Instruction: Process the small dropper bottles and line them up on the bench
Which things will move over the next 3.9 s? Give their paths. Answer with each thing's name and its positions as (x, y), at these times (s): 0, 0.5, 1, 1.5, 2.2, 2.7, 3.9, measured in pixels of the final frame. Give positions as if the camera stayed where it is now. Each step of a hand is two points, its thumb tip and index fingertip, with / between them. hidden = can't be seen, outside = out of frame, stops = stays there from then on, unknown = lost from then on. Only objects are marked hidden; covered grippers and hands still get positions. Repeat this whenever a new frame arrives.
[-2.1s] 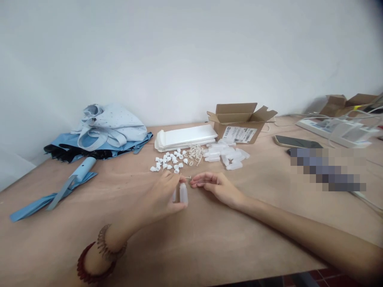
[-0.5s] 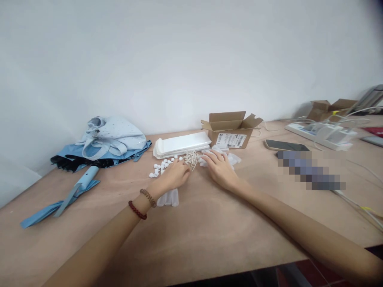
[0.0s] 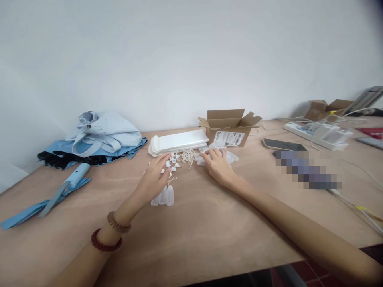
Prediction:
translucent dropper bottle: (200, 160) (189, 181) (188, 182) (189, 184) (190, 181) (189, 188) (177, 193)
white dropper tip with tether: (170, 157) (183, 169) (186, 173) (188, 176) (188, 172) (189, 178) (178, 183)
left hand: (171, 166)/(174, 155) (180, 177)/(184, 176) (182, 179)/(185, 175) (181, 183)/(190, 181) (180, 188)/(192, 188) (188, 195)/(190, 181) (179, 196)/(178, 185)
right hand: (211, 160)/(201, 155) (191, 185)/(183, 178) (191, 185)/(186, 181) (191, 185)/(185, 176) (191, 182)/(186, 179) (189, 185)/(184, 183) (183, 200)/(181, 195)

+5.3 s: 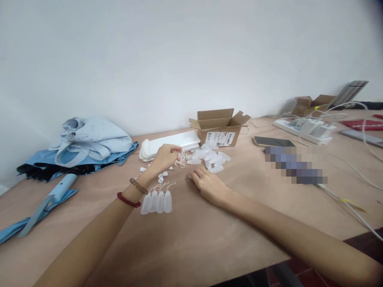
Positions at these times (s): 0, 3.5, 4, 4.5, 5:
translucent dropper bottle: (193, 176) (178, 193) (175, 195) (179, 190) (177, 191)
white dropper tip with tether: (181, 152) (174, 186) (173, 187) (176, 181) (178, 179)
right hand: (199, 181)/(194, 181) (184, 194)/(176, 190) (183, 195)/(177, 190) (183, 193)/(179, 185) (182, 191)/(179, 184)

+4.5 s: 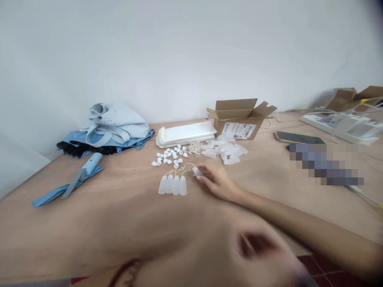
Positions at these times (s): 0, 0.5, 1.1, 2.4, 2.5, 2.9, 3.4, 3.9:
translucent dropper bottle: (197, 172) (197, 174) (197, 174) (198, 181) (197, 182) (190, 182) (188, 184) (189, 185)
white dropper tip with tether: (192, 166) (194, 164) (196, 160) (200, 166) (200, 165) (190, 171) stops
right hand: (199, 177)/(195, 170) (197, 175)/(195, 169) (199, 174)/(195, 167) (194, 183)/(193, 173) (194, 183)/(192, 174) (193, 187)/(190, 173) (195, 189)/(190, 181) (208, 164)/(201, 157)

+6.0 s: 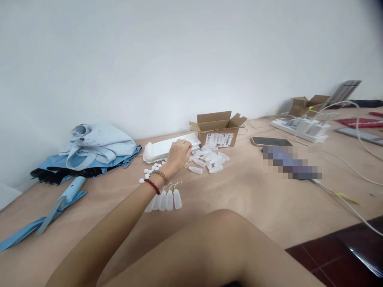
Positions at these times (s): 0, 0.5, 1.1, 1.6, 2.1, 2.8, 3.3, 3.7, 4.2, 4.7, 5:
translucent dropper bottle: (196, 170) (196, 170) (189, 168) (188, 178) (185, 188) (184, 192) (183, 189) (186, 190) (186, 193) (185, 196) (184, 197)
white dropper tip with tether: hidden (197, 147) (167, 162) (171, 176) (176, 181) (182, 180) (182, 178) (183, 179) (184, 182) (182, 186) (181, 186)
left hand: (189, 148)/(191, 149) (198, 146)/(199, 149) (169, 166)/(172, 167) (173, 180)/(173, 178) (180, 188)/(180, 187) (180, 191)/(181, 189) (176, 187)/(177, 180) (181, 214)/(182, 184) (179, 214)/(173, 186) (158, 213)/(149, 198) (155, 220)/(148, 198)

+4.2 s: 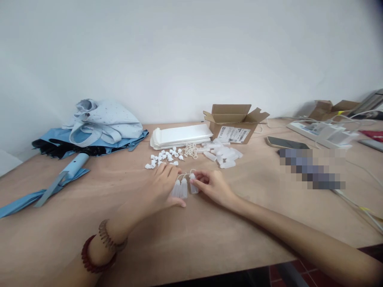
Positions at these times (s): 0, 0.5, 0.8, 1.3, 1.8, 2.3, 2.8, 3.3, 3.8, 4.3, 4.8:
white dropper tip with tether: hidden hidden hidden hidden hidden hidden hidden hidden (194, 146) (187, 138) (186, 155)
left hand: (186, 206)/(182, 176) (164, 202)/(156, 185) (160, 208)/(154, 185) (165, 201)/(156, 186) (162, 204)/(156, 185) (171, 198)/(160, 180) (168, 178)/(157, 172) (189, 153)/(196, 154) (191, 148)/(195, 150) (190, 139)/(189, 139) (185, 154)/(183, 154)
right hand: (191, 181)/(189, 179) (190, 183)/(191, 177) (191, 205)/(189, 175) (190, 198)/(189, 175) (183, 202)/(187, 170) (181, 198)/(184, 168) (196, 174)/(197, 155) (209, 161)/(205, 157) (212, 160)/(209, 160) (213, 157)/(208, 154) (206, 165)/(200, 151)

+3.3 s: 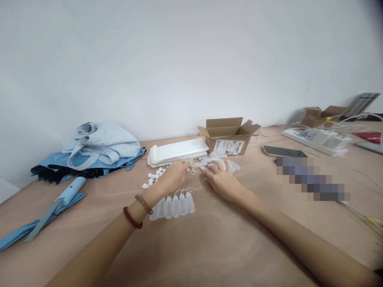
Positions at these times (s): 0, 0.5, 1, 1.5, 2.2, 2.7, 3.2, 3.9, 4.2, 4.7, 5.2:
translucent dropper bottle: (204, 169) (203, 169) (205, 169) (200, 175) (197, 184) (196, 184) (196, 184) (191, 192) (192, 191) (192, 194) (198, 198)
white dropper tip with tether: hidden (190, 162) (184, 155) (182, 174) (185, 181) (184, 180) (184, 183) (184, 184) (188, 182) (189, 180) (196, 186)
left hand: (185, 170)/(194, 171) (188, 165)/(192, 166) (186, 156)/(185, 155) (180, 173)/(180, 173) (181, 185)/(180, 182) (179, 184)/(178, 181) (182, 187)/(181, 185) (187, 192)/(188, 192) (187, 195)/(189, 186) (191, 201)/(192, 181) (198, 205)/(198, 187)
right hand: (207, 177)/(203, 173) (209, 175)/(207, 176) (211, 173)/(206, 169) (204, 182)/(196, 168) (201, 191)/(193, 175) (200, 190)/(193, 174) (201, 191)/(191, 177) (196, 201)/(187, 187) (195, 199)/(186, 187) (196, 194)/(190, 186) (196, 190)/(194, 196)

